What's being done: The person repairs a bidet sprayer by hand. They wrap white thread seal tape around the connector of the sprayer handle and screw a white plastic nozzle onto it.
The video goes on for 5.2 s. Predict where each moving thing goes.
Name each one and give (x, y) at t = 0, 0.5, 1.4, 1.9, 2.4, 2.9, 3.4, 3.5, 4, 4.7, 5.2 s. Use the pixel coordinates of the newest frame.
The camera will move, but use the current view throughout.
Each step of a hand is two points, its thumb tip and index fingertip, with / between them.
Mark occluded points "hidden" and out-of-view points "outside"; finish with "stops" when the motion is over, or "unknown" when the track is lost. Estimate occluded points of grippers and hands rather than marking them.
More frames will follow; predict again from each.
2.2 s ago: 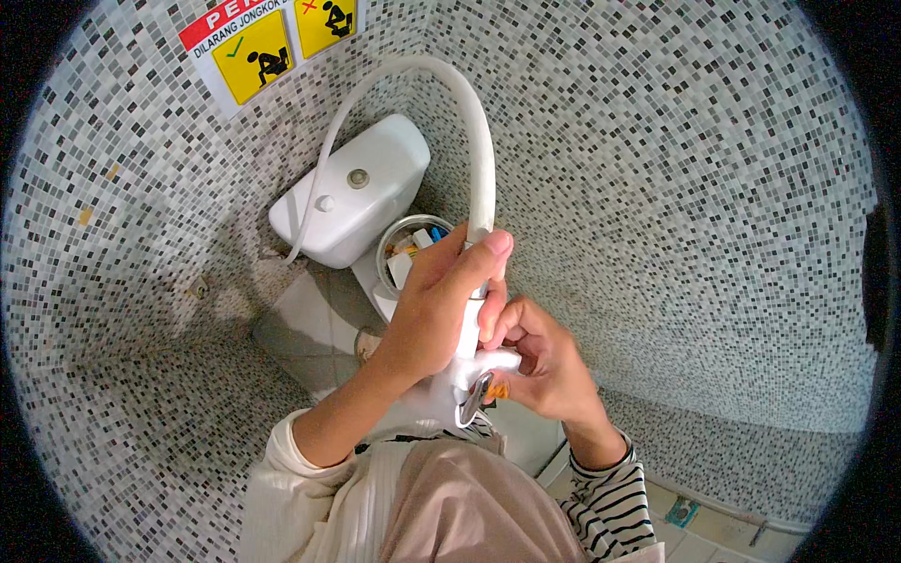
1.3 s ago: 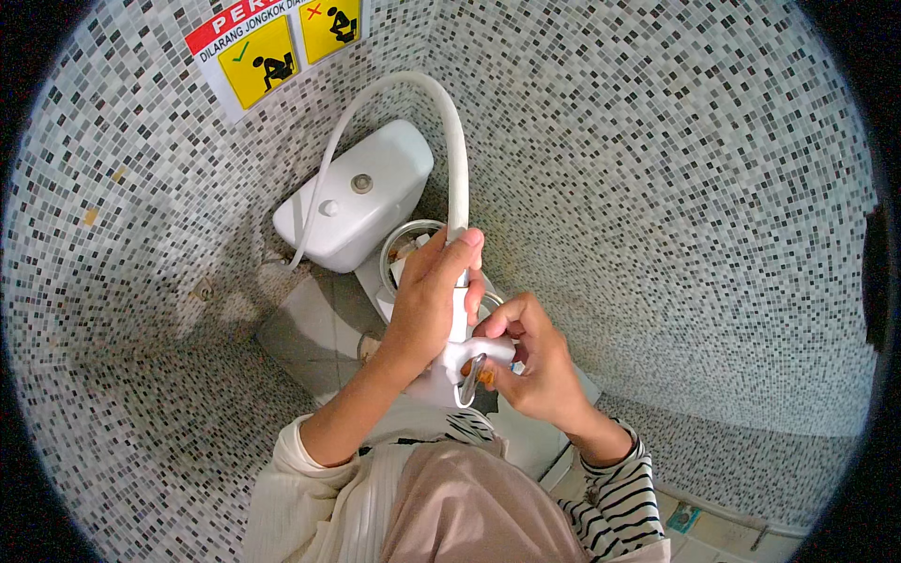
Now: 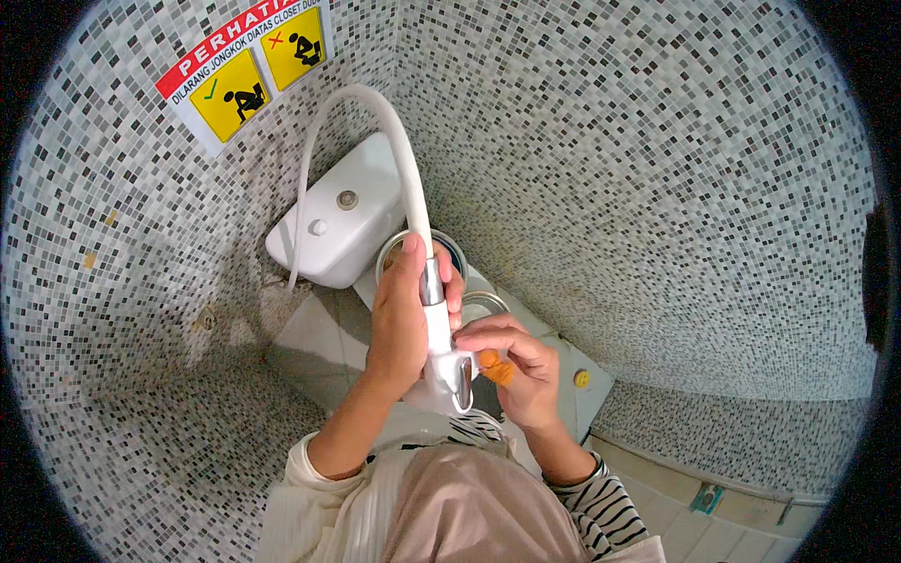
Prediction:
white bidet sprayer with hose: (439, 334) (453, 365) (437, 344) (433, 319) (458, 318) (435, 345) (419, 367) (427, 361) (374, 336) (300, 394) (271, 367)
crumpled white tissue: (476, 358) (455, 323) (432, 291) (473, 359) (499, 341) (527, 321) (486, 300) (484, 314) (443, 315) (381, 308) (388, 295)
left hand: (414, 236)/(443, 276) (428, 261)/(458, 291) (404, 232)/(437, 255) (410, 221)/(439, 253) (468, 341)/(485, 309) (461, 362)/(454, 346) (452, 376)/(431, 343) (455, 375)/(431, 341) (366, 358)/(396, 363) (256, 375)/(306, 456) (239, 353)/(276, 417)
right hand: (471, 368)/(462, 343) (476, 316)/(467, 301) (452, 281)/(449, 262) (441, 382)/(448, 346) (449, 379)/(441, 362) (517, 332)/(533, 300) (502, 311)/(492, 290) (495, 333)/(489, 314) (449, 320)/(447, 295) (401, 322)/(388, 303) (392, 302)/(384, 284)

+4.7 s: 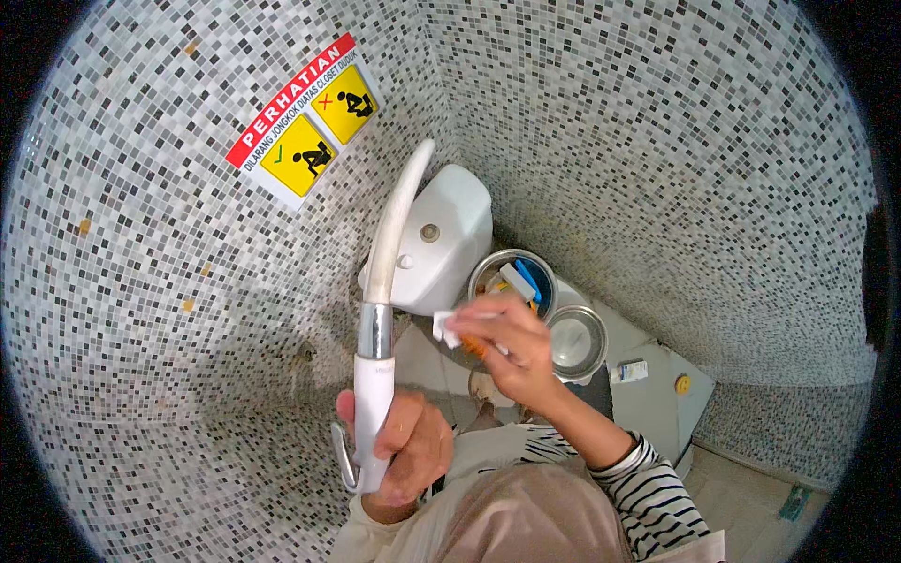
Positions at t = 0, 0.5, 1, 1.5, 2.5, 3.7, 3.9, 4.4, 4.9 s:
white bidet sprayer with hose: (372, 401) (351, 382) (291, 369) (290, 346) (390, 348) (363, 392) (361, 400) (366, 403) (370, 411)
crumpled white tissue: (449, 328) (470, 316) (433, 264) (431, 259) (424, 245) stops
small round white sponge-like piece: (405, 260) (405, 260) (405, 260) (411, 266) (445, 301) (487, 391) (486, 386) (476, 402) (483, 399)
left hand: (335, 386)/(373, 453) (324, 372)/(353, 422) (275, 372)/(295, 386) (272, 347)/(293, 362) (392, 353)/(376, 316) (283, 382)/(328, 331) (290, 398)/(320, 340) (289, 411)/(328, 345) (308, 439)/(340, 360)
right hand: (469, 339)/(452, 323) (475, 323)/(465, 307) (439, 276)/(444, 256) (410, 277)/(403, 259) (448, 269)/(419, 277) (488, 405)/(502, 372) (489, 403)/(504, 371) (480, 410)/(491, 395) (478, 413)/(497, 391)

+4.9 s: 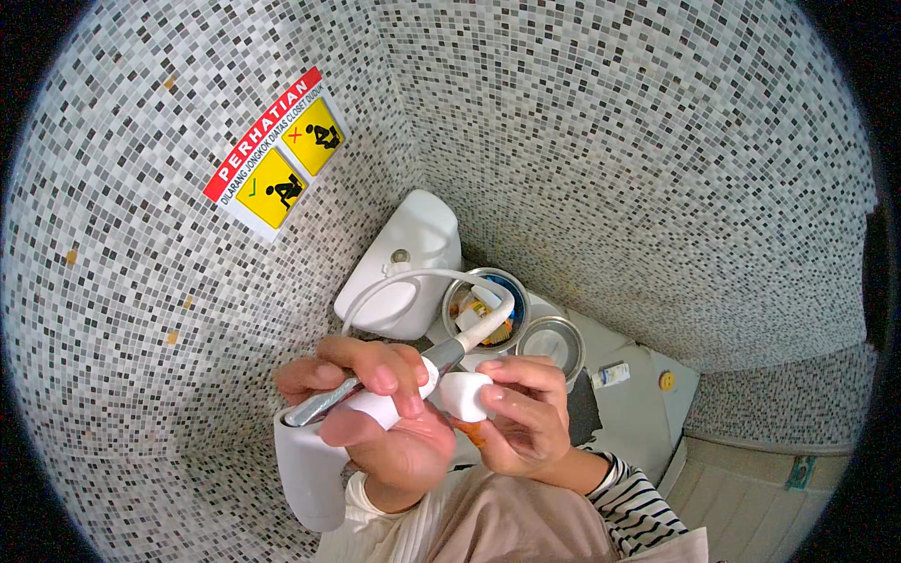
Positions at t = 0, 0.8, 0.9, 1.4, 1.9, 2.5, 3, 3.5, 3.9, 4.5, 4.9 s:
white bidet sprayer with hose: (363, 408) (374, 408) (368, 410) (364, 410) (362, 419) (358, 431) (358, 446) (364, 451) (370, 430) (376, 426) (383, 431)
small round white sponge-like piece: (465, 396) (465, 390) (458, 394) (456, 395) (454, 411) (451, 412) (449, 416) (451, 409) (445, 423) (446, 421) (450, 402)
left hand: (309, 436)/(333, 365) (311, 445)/(331, 371) (302, 450)/(325, 376) (288, 452)/(315, 377) (299, 459)/(327, 397) (284, 465)/(323, 413) (290, 480)/(326, 431) (298, 485)/(319, 432) (302, 464)/(322, 400) (322, 453)/(341, 399) (327, 455)/(350, 406)
right hand: (463, 416)/(477, 390) (457, 413)/(473, 377) (454, 414)/(468, 379) (451, 413)/(465, 379) (451, 422)/(462, 395) (452, 426)/(462, 393) (451, 430)/(462, 392) (453, 431)/(465, 397) (454, 433)/(461, 402) (451, 431)/(460, 399) (452, 425)/(463, 393)

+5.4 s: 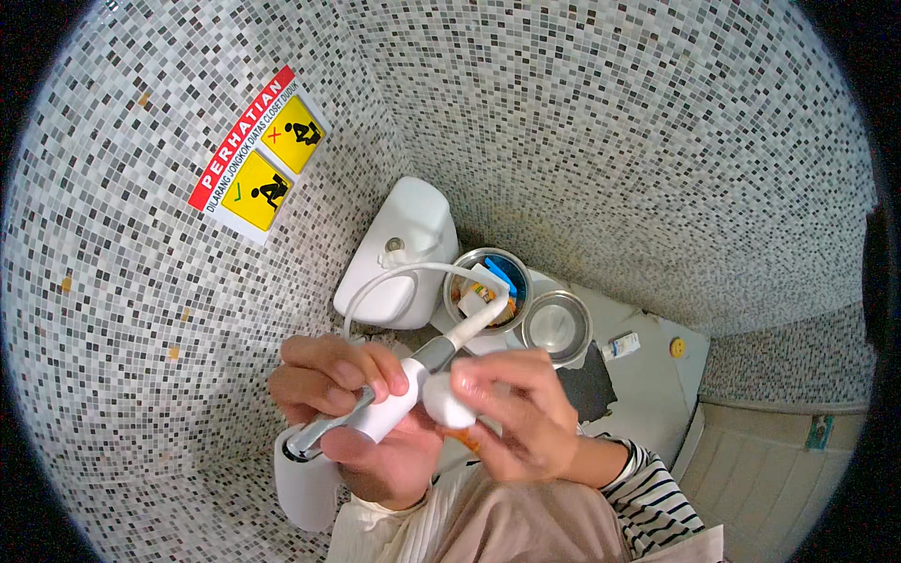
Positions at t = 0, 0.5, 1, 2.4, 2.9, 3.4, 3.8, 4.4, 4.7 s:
white bidet sprayer with hose: (372, 417) (376, 413) (373, 391) (379, 362) (384, 359) (385, 346) (387, 345) (384, 336) (388, 334)
small round white sponge-like piece: (448, 400) (450, 398) (442, 347) (459, 356) (459, 332) (457, 328) (470, 303) (479, 315) (473, 316)
left hand: (323, 465)/(340, 395) (346, 434)/(354, 395) (349, 378)/(361, 349) (336, 342)/(345, 314) (355, 339)/(350, 309) (352, 319)/(351, 297) (357, 316)/(362, 292) (332, 293)/(347, 256) (354, 303)/(359, 246)
right hand: (457, 417)/(458, 379) (465, 407)/(461, 360) (456, 372)/(443, 311) (459, 379)/(474, 341) (470, 366)/(469, 319) (474, 357)/(464, 304) (475, 329)/(481, 271) (476, 358)/(463, 325) (467, 368)/(458, 328)

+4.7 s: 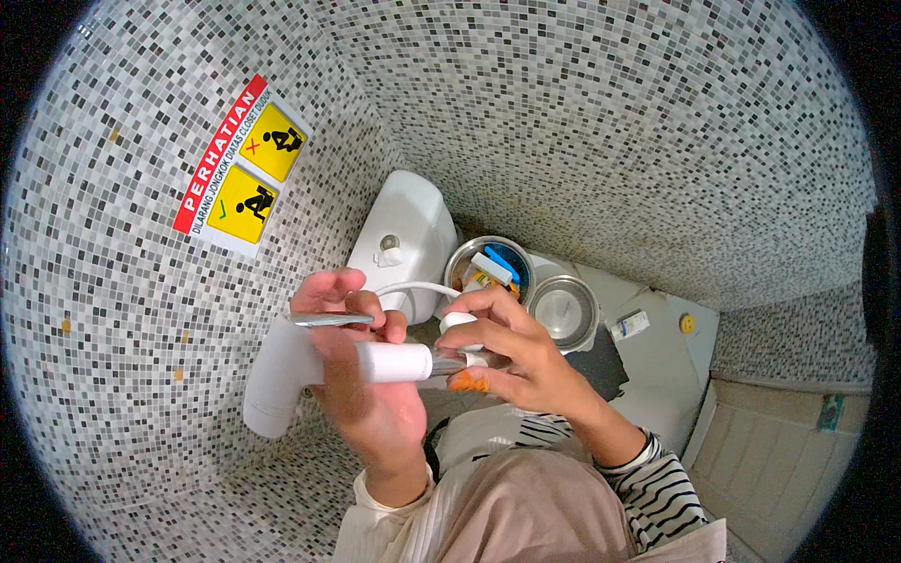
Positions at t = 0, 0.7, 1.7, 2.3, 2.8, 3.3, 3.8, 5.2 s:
white bidet sprayer with hose: (366, 362) (380, 319) (462, 222) (476, 223) (491, 237) (489, 282) (485, 287) (493, 292)
small round white sponge-like piece: (459, 329) (550, 279) hidden (553, 306) (557, 221) (548, 301) (541, 283) (538, 272)
left hand: (317, 347)/(324, 275) (336, 273)/(340, 295) (436, 194)/(438, 207) (450, 194)/(450, 210) (478, 208)/(465, 227) (486, 243)/(454, 262) (487, 245)/(456, 267) (510, 251)/(456, 269)
right hand: (457, 384)/(444, 344) (552, 279)/(546, 268) (559, 337)/(559, 324) (550, 314)/(555, 300) (562, 236)/(567, 211) (552, 322)/(561, 279) (547, 315)/(553, 272) (544, 306)/(550, 260)

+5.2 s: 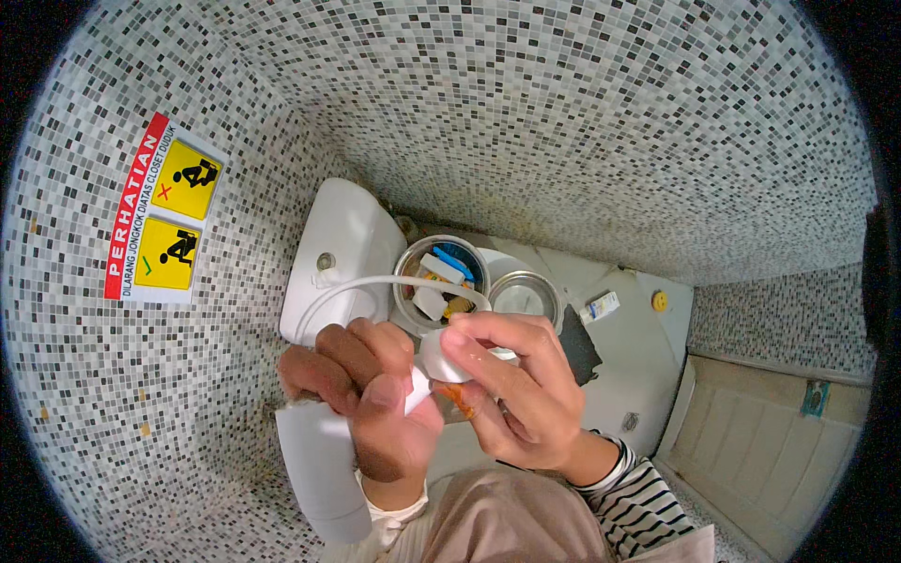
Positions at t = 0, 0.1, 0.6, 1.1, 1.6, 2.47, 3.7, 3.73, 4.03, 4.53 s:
white bidet sprayer with hose: (369, 417) (354, 410) (361, 420) (340, 416) (335, 408) (349, 413) (358, 414) (361, 412) (362, 417) (368, 434)
small round white sponge-like piece: (445, 358) (438, 391) (439, 351) (432, 384) (425, 385) (423, 364) (437, 362) (439, 361) (439, 366) (433, 389)
left hand: (385, 368)/(330, 381) (378, 372)/(322, 384) (406, 419)/(337, 408) (391, 414)/(328, 408) (364, 407)/(316, 394) (328, 462)/(342, 399) (322, 453)/(334, 393) (321, 453)/(335, 393) (319, 470)/(336, 399) (353, 529)/(356, 430)
right hand: (457, 390)/(454, 351) (454, 402)/(450, 364) (456, 389)/(447, 344) (445, 405)/(433, 360) (445, 404)/(430, 363) (446, 390)/(417, 365) (444, 406)/(422, 382) (443, 407)/(422, 382) (446, 407)/(426, 381) (465, 423)/(423, 407)

